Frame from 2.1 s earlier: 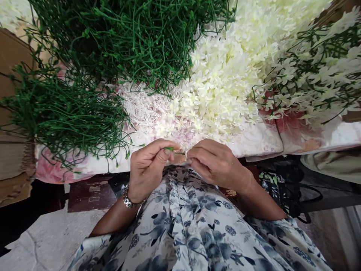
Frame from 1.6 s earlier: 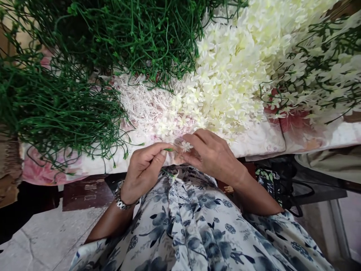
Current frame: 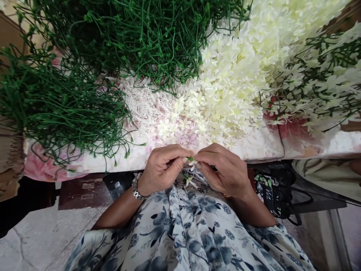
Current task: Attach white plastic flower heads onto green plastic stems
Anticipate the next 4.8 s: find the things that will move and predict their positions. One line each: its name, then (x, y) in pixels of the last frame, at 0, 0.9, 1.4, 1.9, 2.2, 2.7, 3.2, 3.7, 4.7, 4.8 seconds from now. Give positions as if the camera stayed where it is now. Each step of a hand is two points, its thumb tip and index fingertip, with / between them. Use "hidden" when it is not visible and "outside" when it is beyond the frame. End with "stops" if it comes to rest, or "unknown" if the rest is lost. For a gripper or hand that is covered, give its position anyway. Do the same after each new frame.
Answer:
green branched plastic stem with white blossoms: (186, 166) (179, 172) (178, 173) (179, 165) (182, 163) stops
white plastic flower head: (192, 160) (192, 157) (191, 156) (192, 152) (194, 150) (194, 151) (192, 149) (191, 149) stops
left hand: (188, 159)/(194, 159) (187, 157)/(190, 160) (188, 156)/(189, 161) (187, 153)/(189, 159) (188, 150)/(189, 158) (189, 149)/(190, 156) (186, 148)/(187, 156) stops
right hand: (198, 165)/(194, 160) (193, 163)/(194, 159) (194, 160)/(192, 157) (199, 155)/(193, 153) (200, 153)/(197, 153) (200, 152)/(197, 154) (198, 151)/(195, 151) (197, 150)/(194, 151) (193, 149)/(192, 148) (193, 149)/(192, 148)

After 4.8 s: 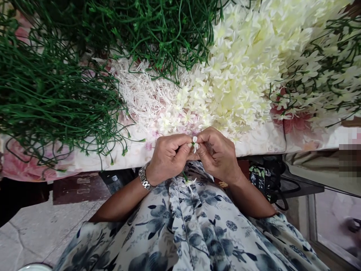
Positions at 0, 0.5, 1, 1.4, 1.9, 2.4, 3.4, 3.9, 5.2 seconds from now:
green branched plastic stem with white blossoms: (186, 159) (187, 156) (192, 157) (191, 155) (186, 155) (189, 158) (185, 151) (184, 148) (182, 145)
white plastic flower head: (195, 144) (196, 148) (201, 151) (200, 152) (202, 160) (197, 160) (190, 148) (189, 145) (187, 145)
left hand: (191, 144)/(191, 153) (192, 147)/(194, 152) (193, 154)/(200, 153) (191, 154)/(198, 152) (186, 155)/(192, 152) (189, 158)/(195, 157) (183, 151)/(190, 151) (183, 147)/(189, 148) (184, 144)/(186, 146)
right hand: (198, 146)/(197, 145) (203, 150)/(196, 150) (208, 152)/(204, 149) (206, 152)/(203, 152) (210, 159)/(207, 159) (205, 161)/(201, 162) (196, 151)/(195, 154) (196, 147)/(193, 150) (195, 148)/(191, 146)

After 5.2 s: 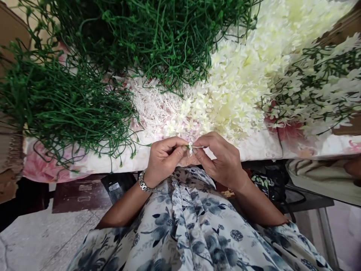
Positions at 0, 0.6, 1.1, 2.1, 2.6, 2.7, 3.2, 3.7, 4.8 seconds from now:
right hand: (198, 150)/(194, 148) (198, 154)/(195, 151) (199, 147)/(197, 147) (194, 145)/(190, 145) (194, 143)/(190, 144) (194, 144)/(190, 144) (193, 143)/(189, 145) (205, 153)/(201, 149) (198, 148)/(195, 149)

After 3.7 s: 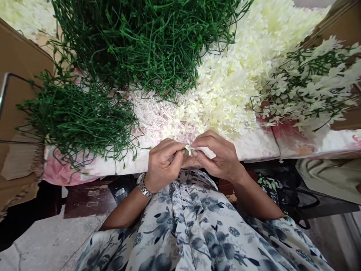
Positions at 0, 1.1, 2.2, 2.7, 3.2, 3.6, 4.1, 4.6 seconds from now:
green branched plastic stem with white blossoms: (184, 151) (184, 149) (186, 148) (187, 152) (185, 152) (184, 151) (183, 151) (193, 152)
white plastic flower head: (188, 148) (187, 148) (190, 146) (190, 149) (189, 149) (187, 149) (187, 150) (197, 151)
left hand: (182, 151)/(188, 150) (184, 148)/(185, 155) (185, 150)/(190, 148) (184, 153)/(188, 159) (186, 151)/(184, 161) (185, 150)/(187, 157) (184, 150)/(187, 153) (193, 154)/(197, 155)
right hand: (196, 152)/(192, 148) (192, 149)/(188, 149) (195, 148)/(191, 148) (196, 153)/(192, 152) (194, 152)/(189, 151) (193, 152)/(188, 151) (195, 153)/(190, 148) (205, 152)/(201, 150)

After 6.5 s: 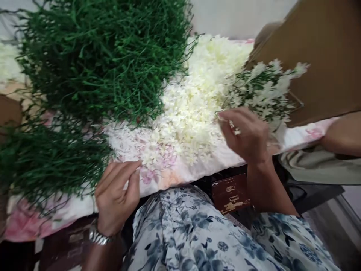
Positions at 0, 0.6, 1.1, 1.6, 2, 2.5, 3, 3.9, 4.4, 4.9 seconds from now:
thin green forked plastic stem: hidden hidden (109, 181) (103, 187) (100, 183) (147, 182) (154, 164) (164, 160) (168, 134) (167, 138)
white plastic flower head: hidden hidden (163, 160) (163, 165) (162, 165) (172, 166) (172, 164) (177, 156) (173, 134) (173, 136)
left hand: (134, 176)/(141, 166) (119, 177)/(125, 170) (95, 188)/(105, 180) (97, 175)/(101, 180) (100, 182)/(99, 184) (139, 190)/(149, 187) (152, 173)/(155, 173) (161, 162)/(163, 162) (168, 137)/(169, 138) (168, 139)/(167, 138)
right hand: (225, 124)/(220, 117) (159, 156)/(161, 159) (168, 160)/(167, 163) (167, 165)/(166, 167) (168, 166)/(166, 168) (177, 166)/(174, 169) (176, 167)/(173, 168) (182, 156)/(179, 158) (181, 137)/(174, 134) (179, 138)/(173, 136)

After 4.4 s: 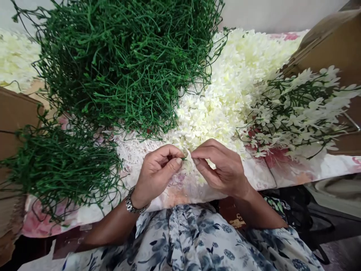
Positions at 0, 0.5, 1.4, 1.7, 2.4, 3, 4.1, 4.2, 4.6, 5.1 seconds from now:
thin green forked plastic stem: (183, 158) (181, 162) (183, 163) (182, 163) (180, 162) (183, 165) (186, 169) (182, 173) (152, 187) (155, 184)
white plastic flower head: (189, 159) (188, 161) (187, 163) (186, 162) (183, 161) (187, 164) (220, 182) (210, 184) (168, 209) (151, 226)
left hand: (182, 163)/(183, 161) (182, 163)/(181, 162) (182, 163)/(184, 166) (180, 163)/(184, 167) (179, 163)/(183, 168) (183, 168)/(185, 171) (166, 174)/(171, 177) (170, 170)/(177, 175) (160, 170)/(159, 170) (158, 176)/(164, 174)
right hand: (197, 163)/(190, 161) (195, 164)/(189, 163) (193, 165)/(188, 165) (191, 165)/(188, 165) (189, 165)/(185, 164) (193, 167)/(189, 168) (217, 182)/(217, 187) (211, 190)/(208, 197) (182, 208)/(175, 204) (181, 169)/(179, 169)

